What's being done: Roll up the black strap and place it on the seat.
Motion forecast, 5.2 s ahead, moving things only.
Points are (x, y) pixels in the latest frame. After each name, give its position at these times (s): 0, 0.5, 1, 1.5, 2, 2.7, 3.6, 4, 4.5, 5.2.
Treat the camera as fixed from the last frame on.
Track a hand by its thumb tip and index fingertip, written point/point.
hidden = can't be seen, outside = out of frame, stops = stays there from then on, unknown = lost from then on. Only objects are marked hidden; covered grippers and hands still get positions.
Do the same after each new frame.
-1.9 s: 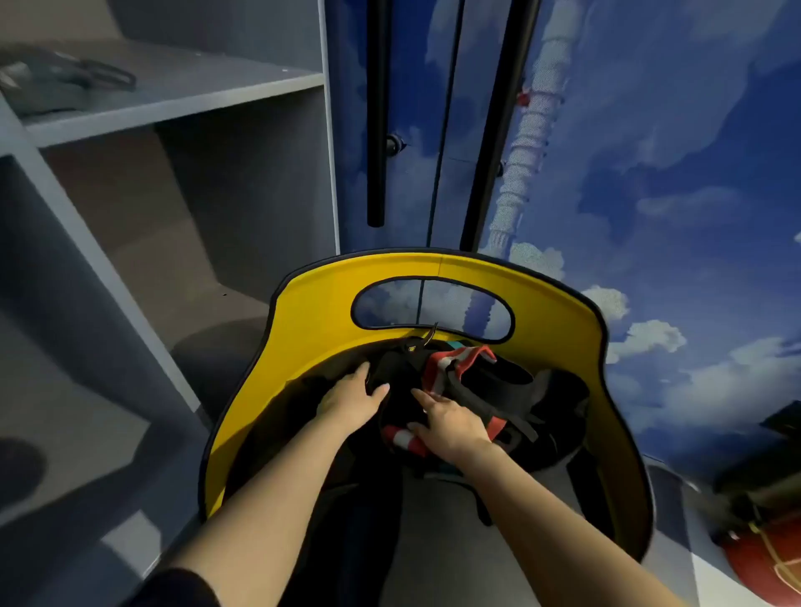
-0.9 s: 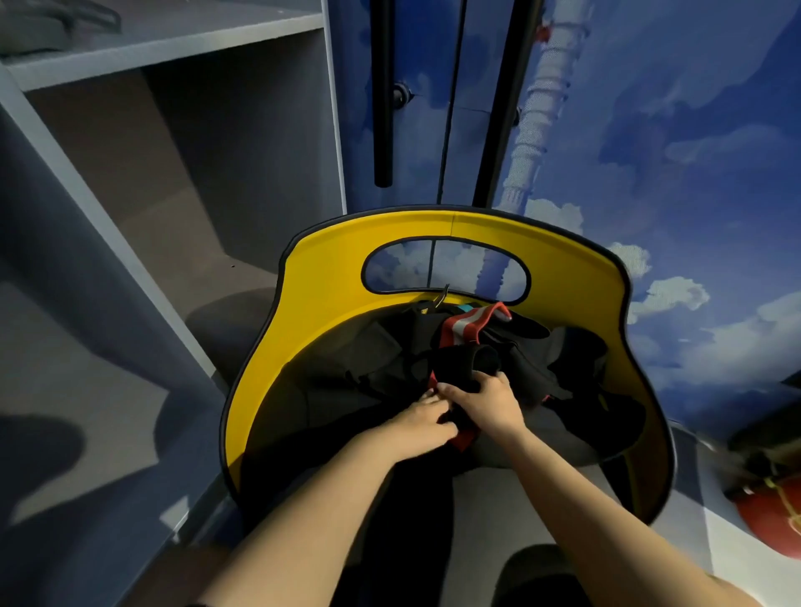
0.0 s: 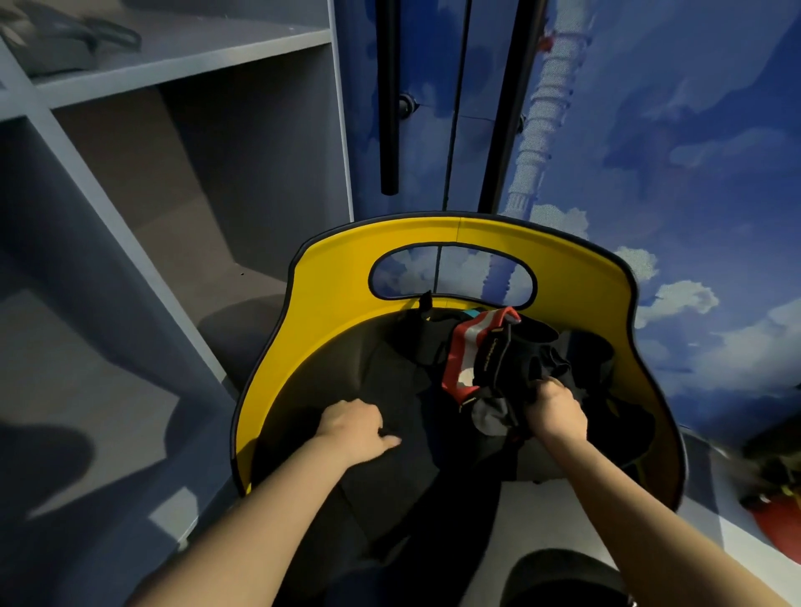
black strap: (394, 419) (386, 423) (396, 404) (389, 385) (384, 383) (366, 368) (373, 415) (462, 422) stops
black strap with logo: hidden hidden hidden hidden hidden hidden hidden (522, 389) (522, 368) (508, 397)
red and white striped strap: (469, 354) (470, 346) (491, 333) stops
left hand: (396, 428)/(369, 431) (390, 393)/(362, 370) (385, 359)/(374, 326) (378, 304)/(380, 294) (369, 351)/(358, 334) (369, 379)/(370, 336) (395, 402)/(397, 367) (405, 426)/(398, 381) (417, 404)/(415, 367) (505, 426)/(489, 379)
right hand: (533, 402)/(528, 393) (471, 373)/(485, 342) (423, 342)/(428, 333) (407, 305)/(400, 297) (401, 306)/(401, 303) (388, 334)/(388, 311) (405, 430)/(400, 376) (461, 419)/(441, 384) (461, 389)/(455, 381) (531, 392)/(524, 389)

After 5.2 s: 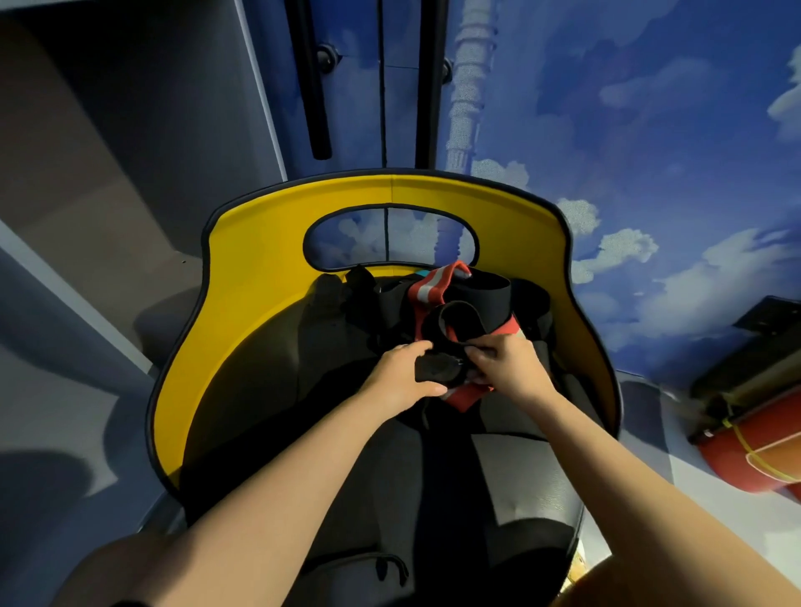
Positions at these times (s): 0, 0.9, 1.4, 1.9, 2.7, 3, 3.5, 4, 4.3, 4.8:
black strap with logo: (448, 357) (443, 326) (435, 332) (429, 362) (430, 362) (428, 368) (432, 372) (433, 360) (427, 358) (416, 363)
left hand: (445, 386)/(429, 340) (417, 320)/(416, 309) (439, 378)/(410, 321) (442, 377)/(422, 336) (434, 380)/(413, 375) (449, 378)/(423, 356) (453, 399)/(419, 346) (443, 381)/(419, 336) (440, 377)/(413, 333) (437, 383)/(416, 343)
right hand: (471, 349)/(465, 347) (495, 309)/(494, 282) (444, 364)/(432, 347) (447, 357)/(437, 348) (449, 348)/(439, 330) (453, 367)/(432, 344) (456, 371)/(443, 358) (461, 350)/(438, 341) (416, 370)/(423, 352) (426, 369)/(427, 370)

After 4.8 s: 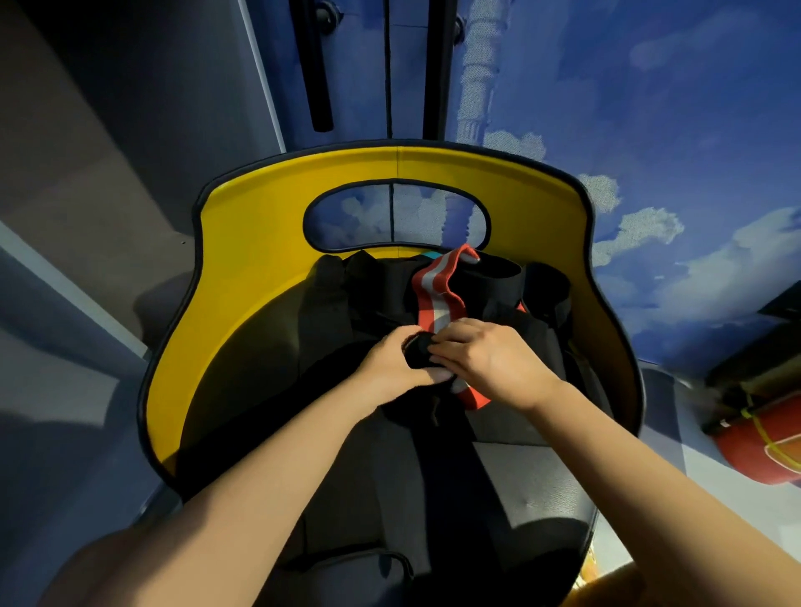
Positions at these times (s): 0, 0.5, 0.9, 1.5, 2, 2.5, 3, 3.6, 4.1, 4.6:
black strap with logo: (423, 350) (447, 348) (470, 337) (494, 303) (467, 270) (399, 273) (298, 305) (317, 365) (330, 353) (326, 364)
left hand: (445, 372)/(423, 329) (430, 348)/(430, 336) (421, 368)/(421, 350) (411, 342)/(407, 324) (443, 233)/(446, 221) (324, 107)/(330, 106) (252, 163)/(247, 142) (278, 304)/(273, 286) (308, 307)/(299, 280) (306, 327)/(299, 297)
right hand: (434, 357)/(434, 358) (459, 314)/(456, 317) (493, 294)/(489, 300) (530, 231)/(515, 240) (488, 217)/(452, 224) (392, 152)/(376, 131) (299, 210)/(286, 207) (313, 311)/(314, 299) (340, 292)/(355, 284) (322, 310)/(340, 283)

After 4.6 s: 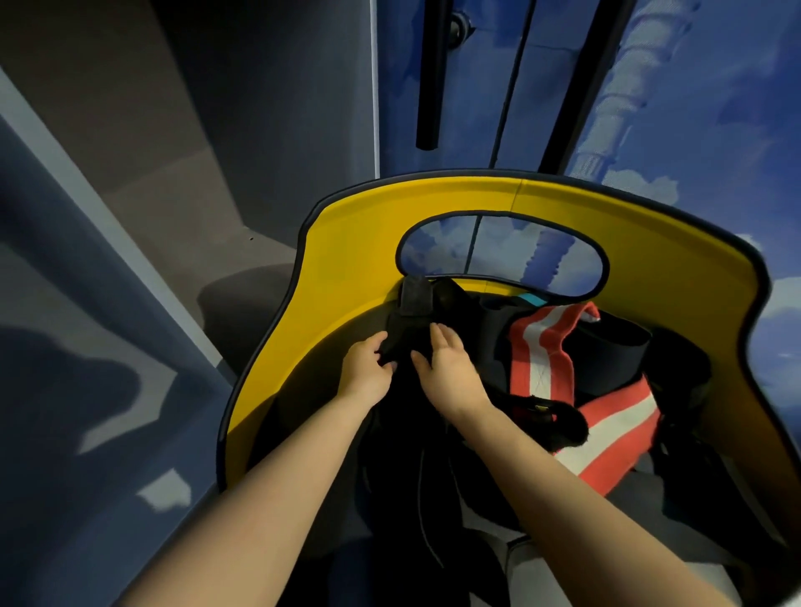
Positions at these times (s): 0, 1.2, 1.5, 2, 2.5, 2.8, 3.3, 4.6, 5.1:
black strap with logo: (407, 407) (413, 411) (410, 419) (417, 434) (414, 446) (416, 450) (412, 460) (416, 490) (418, 489)
left hand: (389, 362)/(383, 326) (385, 400)/(373, 359) (388, 433)/(369, 404) (402, 454)/(382, 435) (396, 464)/(371, 437) (404, 484)/(374, 462) (400, 520)/(380, 490) (391, 552)/(373, 488) (391, 541)/(377, 488)
right hand: (414, 349)/(433, 319) (461, 399)/(460, 362) (445, 439)/(441, 403) (435, 476)/(457, 489) (431, 502)/(442, 507) (437, 515)/(450, 553) (430, 550)/(448, 562) (431, 596)/outside (433, 580)/outside

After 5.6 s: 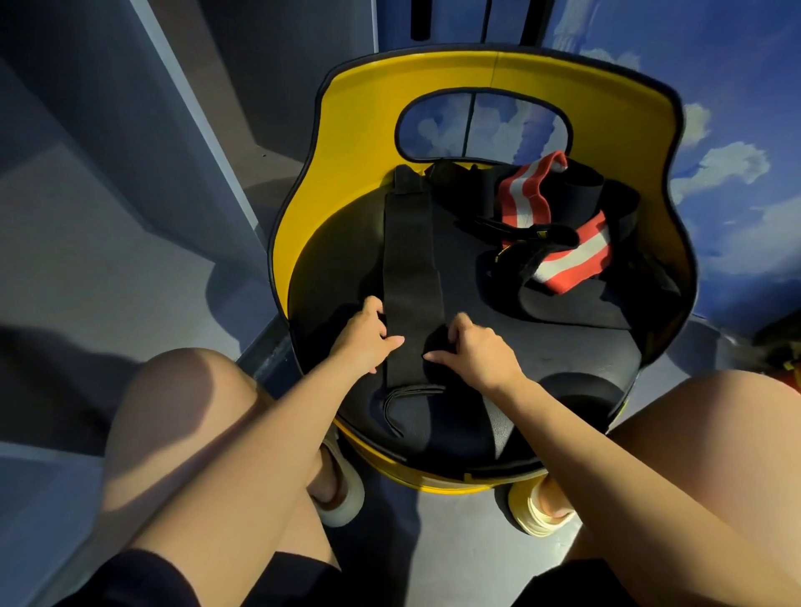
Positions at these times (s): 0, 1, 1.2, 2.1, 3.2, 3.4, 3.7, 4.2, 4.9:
black strap with logo: (412, 278) (412, 283) (413, 285) (417, 295) (421, 299) (420, 301) (419, 298) (420, 291) (418, 287)
left hand: (399, 335)/(382, 304) (423, 365)/(428, 347) (434, 399)/(439, 379) (435, 400)/(439, 383) (426, 400)/(432, 393) (425, 397)/(427, 398) (421, 389)/(421, 385) (415, 412)/(418, 391) (416, 378)/(415, 373)
right hand: (428, 353)/(454, 338) (433, 349)/(431, 315) (439, 348)/(443, 321) (465, 403)/(460, 379) (451, 409)/(445, 400) (449, 399)/(445, 397) (445, 387)/(446, 389) (448, 382)/(450, 386) (445, 386)/(440, 370)

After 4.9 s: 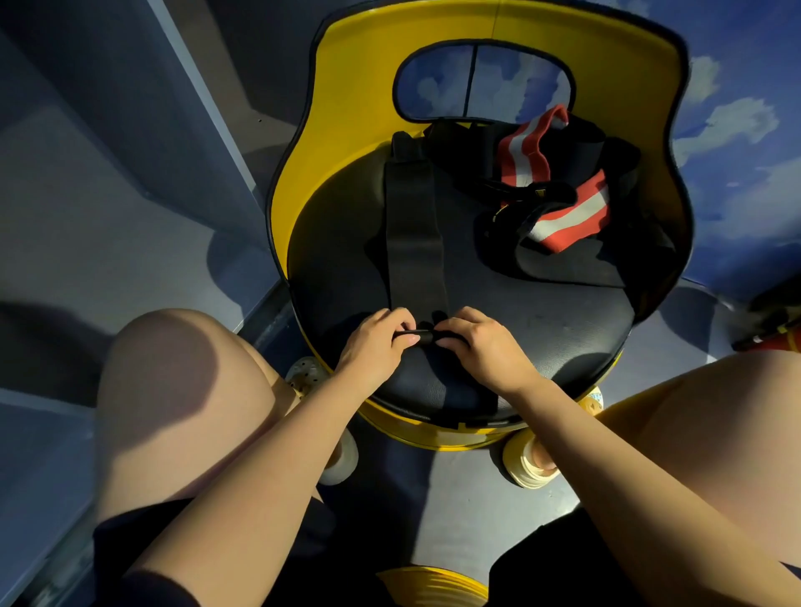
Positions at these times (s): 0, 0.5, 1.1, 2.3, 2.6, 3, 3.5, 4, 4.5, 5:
left hand: (413, 333)/(412, 329) (420, 337)/(421, 310) (412, 328)/(412, 316) (414, 319)/(412, 312) (420, 338)/(424, 303) (417, 328)/(418, 303) stops
right hand: (441, 340)/(437, 326) (439, 326)/(437, 316) (440, 334)/(438, 313) (435, 341)/(427, 317) (432, 336)/(425, 314) (435, 345)/(430, 317) (431, 332)/(425, 311) (435, 275)/(437, 295) (425, 273)/(436, 262) (426, 292)/(430, 274)

